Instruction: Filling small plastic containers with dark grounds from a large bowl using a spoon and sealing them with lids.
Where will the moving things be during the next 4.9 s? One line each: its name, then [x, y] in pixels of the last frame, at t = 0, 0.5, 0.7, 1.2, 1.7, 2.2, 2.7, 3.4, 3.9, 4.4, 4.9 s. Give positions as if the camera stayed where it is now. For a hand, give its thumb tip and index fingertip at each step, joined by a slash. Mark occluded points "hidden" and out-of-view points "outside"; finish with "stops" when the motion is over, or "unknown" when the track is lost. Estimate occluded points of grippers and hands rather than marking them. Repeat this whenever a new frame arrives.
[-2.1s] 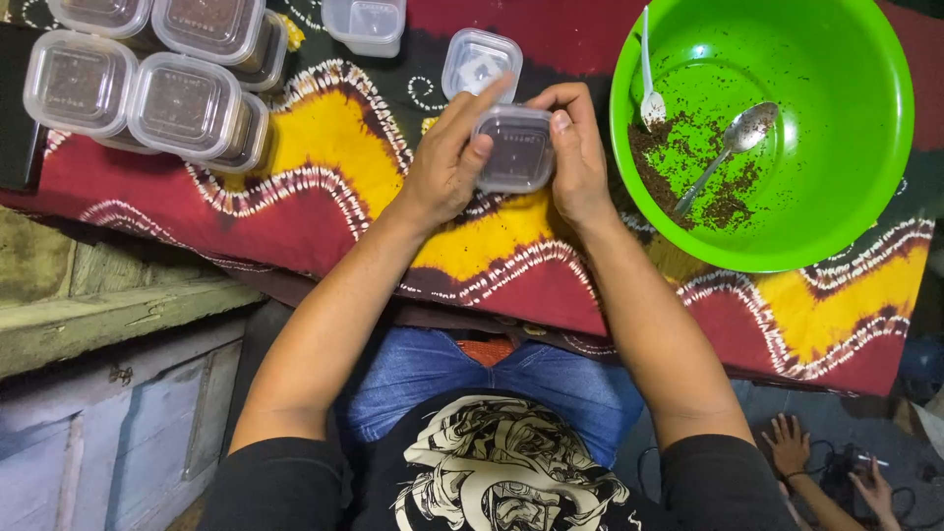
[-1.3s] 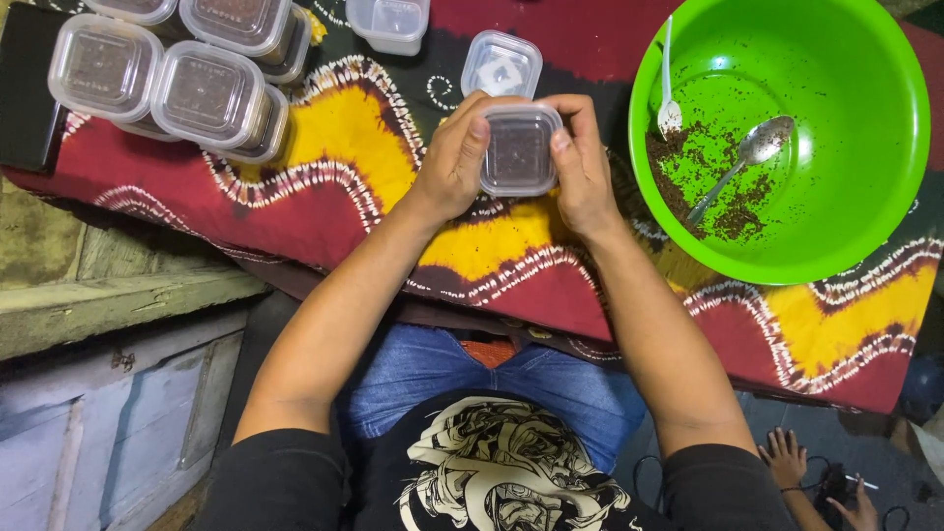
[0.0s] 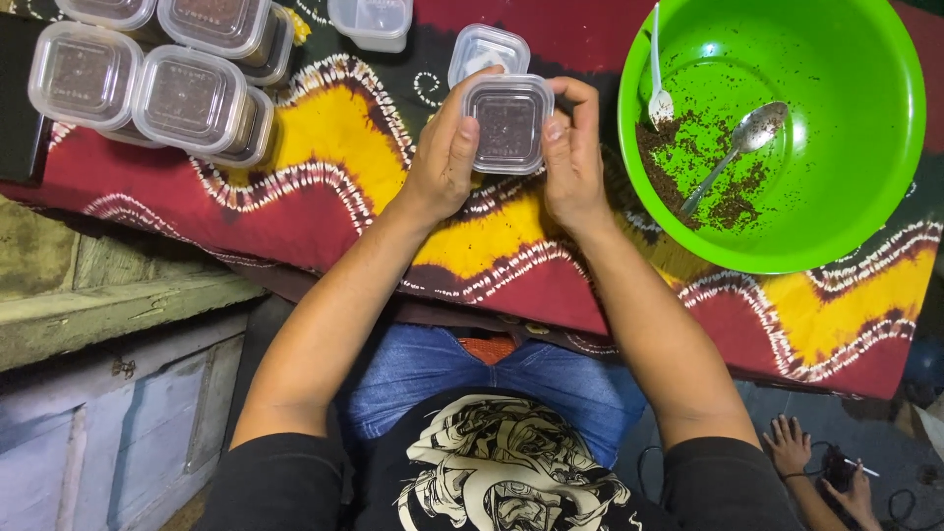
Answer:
small lidded container of dark grounds: [506, 125] [517, 136] [521, 144] [501, 128] [507, 141] [516, 151] [513, 116] [507, 153] [517, 148] [517, 149] [507, 154]
left hand: [471, 123]/[499, 75] [485, 131]/[509, 80] [489, 138]/[514, 84] [474, 116]/[502, 86] [484, 129]/[514, 100] [496, 140]/[521, 103] [486, 137]/[491, 60] [494, 138]/[508, 114] [475, 128]/[516, 98] [473, 129]/[515, 99] [478, 115]/[507, 106]
right hand: [551, 121]/[546, 92] [567, 118]/[543, 104] [571, 112]/[549, 114] [546, 128]/[526, 91] [547, 122]/[531, 106] [557, 122]/[538, 108] [568, 112]/[559, 98] [553, 129]/[531, 109] [573, 119]/[541, 102] [574, 119]/[532, 111] [542, 118]/[530, 119]

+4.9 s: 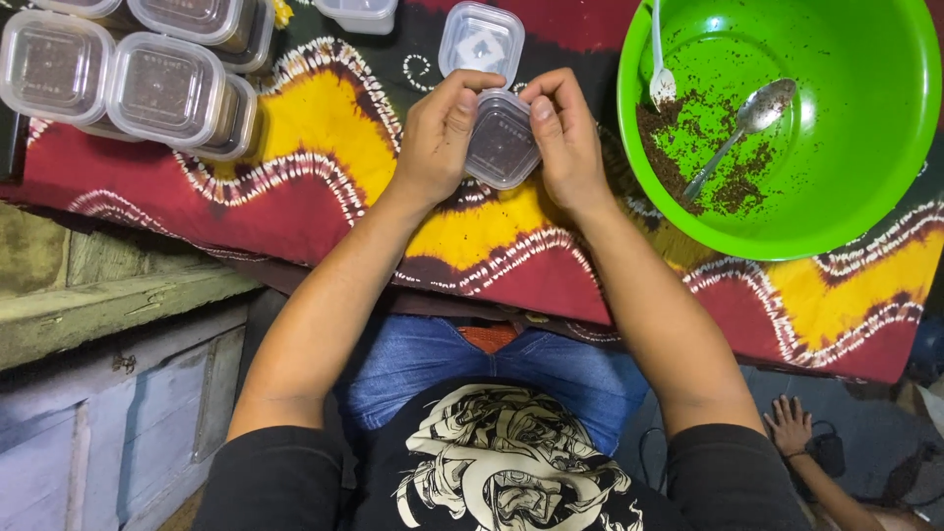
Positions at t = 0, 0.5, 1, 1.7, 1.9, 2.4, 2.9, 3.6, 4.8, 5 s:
small lidded container of dark grounds: [501, 140] [509, 106] [509, 132] [509, 128] [509, 127] [500, 103] [503, 108] [507, 113] [515, 100] [514, 99]
left hand: [469, 99]/[501, 88] [460, 96]/[498, 55] [461, 104]/[510, 75] [464, 104]/[502, 64] [469, 107]/[499, 55] [453, 91]/[485, 42] stops
right hand: [537, 101]/[525, 101] [558, 87]/[546, 92] [562, 105]/[529, 91] [562, 100]/[534, 88] [538, 104]/[528, 86] [546, 100]/[514, 60] [552, 101]/[518, 63] [557, 97]/[521, 73] [564, 92]/[545, 61] [563, 87]/[546, 64]

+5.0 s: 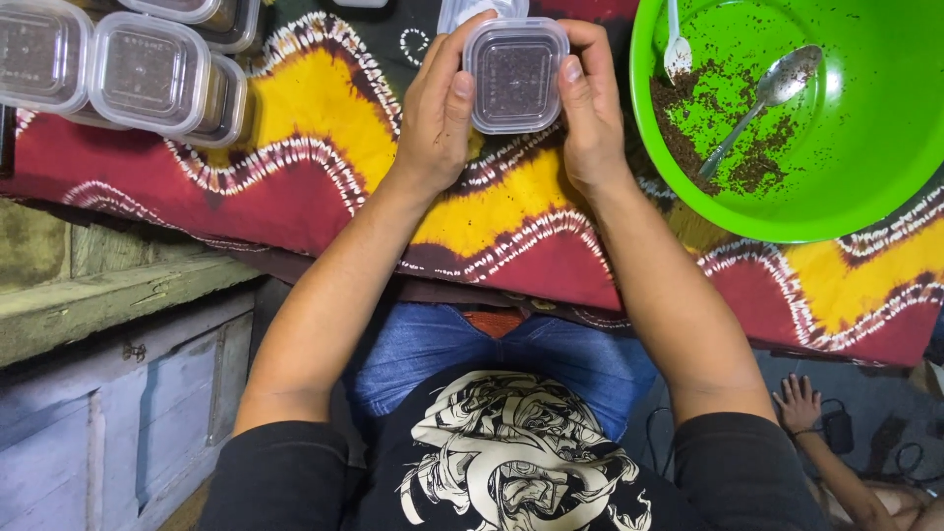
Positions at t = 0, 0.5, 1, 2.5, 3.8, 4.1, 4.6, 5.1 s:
small lidded container of dark grounds: [516, 77] [507, 88] [515, 97] [523, 95] [514, 88] [513, 89] [513, 96] [507, 96]
left hand: [462, 80]/[487, 21] [455, 79]/[487, 29] [468, 80]/[498, 44] [469, 82]/[478, 72] [462, 71]/[474, 51] [454, 73]/[487, 28] [463, 78]/[503, 39] [456, 73]/[501, 45]
right hand: [569, 62]/[550, 37] [562, 71]/[544, 49] [568, 62]/[548, 58] [578, 60]/[532, 45] [578, 64]/[547, 21] [568, 68]/[528, 32] [562, 69]/[511, 25] [572, 65]/[525, 28]

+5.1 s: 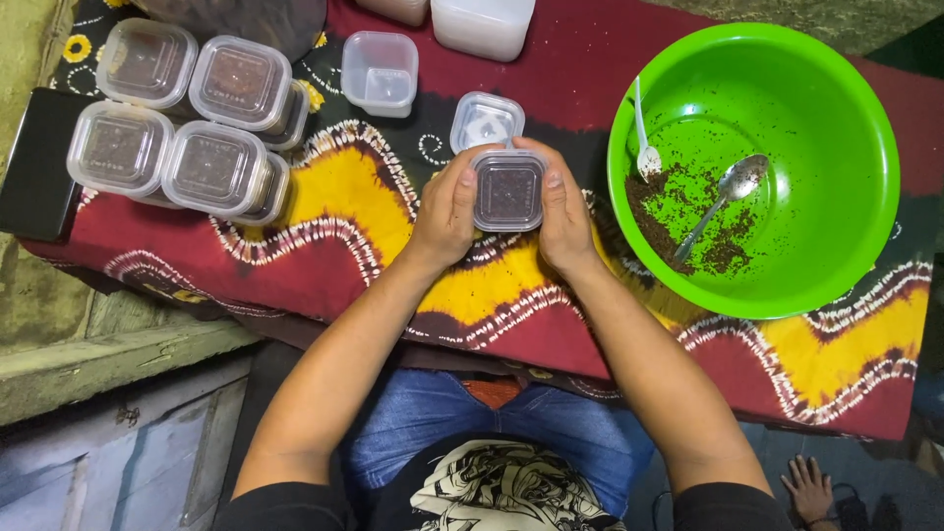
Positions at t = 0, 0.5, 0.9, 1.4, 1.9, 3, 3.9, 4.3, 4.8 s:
small lidded container of dark grounds: [507, 190] [505, 181] [521, 189] [510, 181] [505, 172] [488, 219] [481, 215] [476, 211] [472, 209]
left hand: [466, 173]/[503, 152] [464, 173]/[490, 150] [487, 178]/[494, 148] [466, 164]/[491, 160] [485, 177]/[487, 129] [485, 270]/[470, 184] [462, 256]/[452, 171] [457, 250]/[449, 166] [452, 247]/[448, 167]
right hand: [560, 169]/[521, 139] [552, 178]/[531, 130] [572, 163]/[525, 140] [555, 173]/[518, 135] [492, 220]/[537, 120] [502, 268]/[497, 179] [492, 261]/[488, 173] [483, 254]/[491, 171] [480, 253]/[489, 170]

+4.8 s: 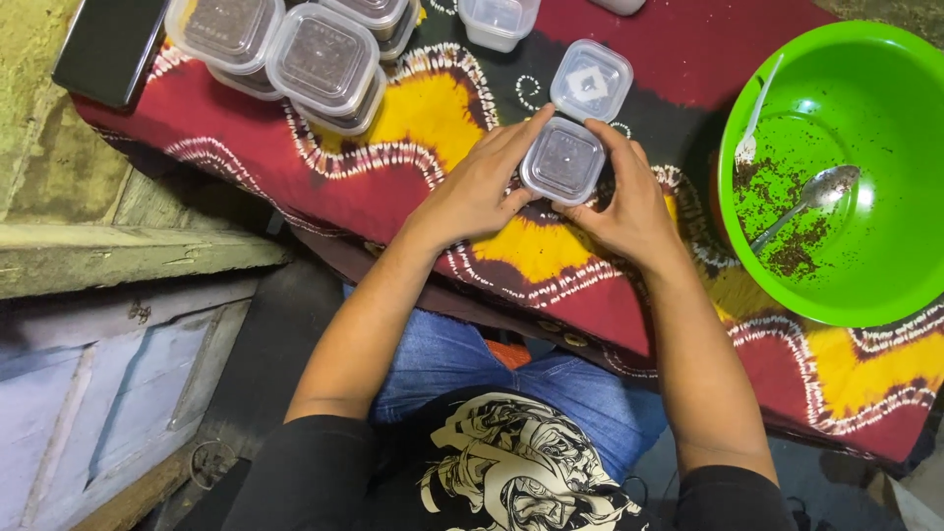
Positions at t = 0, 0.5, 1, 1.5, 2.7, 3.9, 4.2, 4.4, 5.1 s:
small lidded container of dark grounds: [562, 162] [563, 163] [555, 157] [398, 43] outside [306, 27] [312, 27] [310, 27] outside
left hand: [528, 198]/[553, 111] [529, 197]/[550, 111] [522, 200]/[536, 103] [385, 109]/outside outside [268, 78]/outside [275, 80]/outside [282, 83]/outside [331, 2]/outside
right hand: [556, 209]/[590, 124] [553, 212]/[589, 125] [542, 207]/[589, 106] [409, 116]/outside outside [322, 104]/outside [325, 102]/outside [325, 106]/outside outside

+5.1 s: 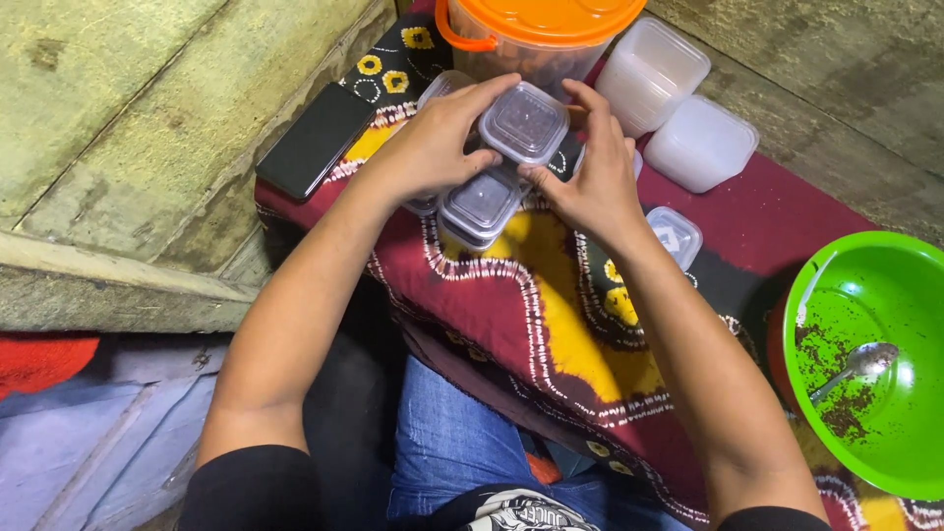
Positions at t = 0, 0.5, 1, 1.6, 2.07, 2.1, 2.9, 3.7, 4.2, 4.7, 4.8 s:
large green plastic bowl: [887, 364] [887, 364] [887, 364] [887, 364] [907, 366] [902, 365] [861, 370] [869, 372] [869, 372] [878, 375] [878, 375]
white plastic spoon: [810, 291] [810, 291] [810, 291] [810, 291] [810, 291] [810, 291] [797, 295] [810, 322] [812, 317] [826, 283] [828, 283]
metal spoon: [853, 370] [853, 370] [853, 370] [853, 370] [853, 370] [853, 370] [865, 411] [877, 391] [855, 377] [776, 397] [796, 403]
left hand: [495, 161]/[519, 76] [505, 162]/[529, 73] [483, 169]/[499, 70] [685, 351]/[684, 348] [835, 291]/[806, 245] [843, 293]/[811, 241] [805, 271]/[803, 272] [837, 296]/[821, 306] [842, 291]/[822, 303] [851, 282]/[827, 283] [850, 282]/[829, 285]
right hand: [520, 165]/[566, 86] [529, 164]/[576, 83] [618, 226]/[689, 127] [842, 461]/[851, 436] [904, 449]/[883, 409] [893, 442]/[867, 400] [878, 458]/[885, 436] [921, 431]/[918, 428] [893, 410]/[890, 401] [797, 465]/[776, 422] [823, 450]/[810, 419]

